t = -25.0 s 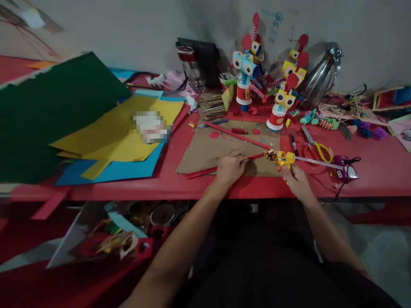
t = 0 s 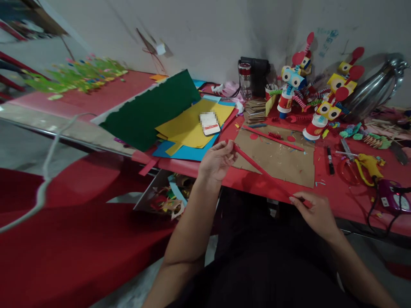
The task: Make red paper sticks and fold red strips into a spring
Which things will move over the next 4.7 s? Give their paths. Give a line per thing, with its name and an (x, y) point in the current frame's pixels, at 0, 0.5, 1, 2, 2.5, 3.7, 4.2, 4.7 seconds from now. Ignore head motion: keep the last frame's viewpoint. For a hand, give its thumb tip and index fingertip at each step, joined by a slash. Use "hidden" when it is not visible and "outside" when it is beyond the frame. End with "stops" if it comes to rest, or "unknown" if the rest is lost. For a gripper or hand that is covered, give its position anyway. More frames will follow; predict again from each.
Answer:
long red paper strip: (263, 173) (268, 171) (266, 174) (258, 163) (264, 179) (243, 158) (238, 116) (237, 111)
left hand: (235, 142)/(228, 144) (271, 169)/(264, 171) (230, 142)/(224, 149) (275, 173)/(270, 171) (225, 148)/(220, 154) (272, 168)/(270, 172) (255, 124)/(254, 130) (261, 130)/(262, 130)
right hand: (292, 197)/(290, 203) (287, 192)/(285, 198) (302, 196)/(300, 201) (285, 188)/(282, 193) (296, 198)/(293, 203) (282, 182)/(277, 187) (301, 148)/(298, 148) (297, 146)/(294, 147)

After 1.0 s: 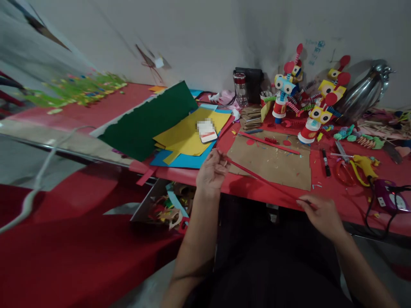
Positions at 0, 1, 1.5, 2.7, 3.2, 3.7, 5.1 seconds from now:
long red paper strip: (262, 179) (253, 168) (260, 184) (239, 164) (232, 123) (232, 118) (212, 132)
long red paper strip: (269, 143) (269, 143) (269, 143) (269, 143) (270, 144) (272, 140) (259, 152)
left hand: (225, 149)/(220, 156) (270, 177)/(266, 175) (220, 155)/(216, 161) (268, 173)/(266, 176) (249, 130)/(248, 136) (255, 135)/(257, 135) (256, 141)/(251, 142)
right hand: (299, 199)/(296, 205) (281, 192)/(279, 197) (293, 201)/(290, 207) (278, 186)/(274, 191) (297, 151)/(294, 151) (292, 150)/(289, 150) (280, 156)/(276, 153)

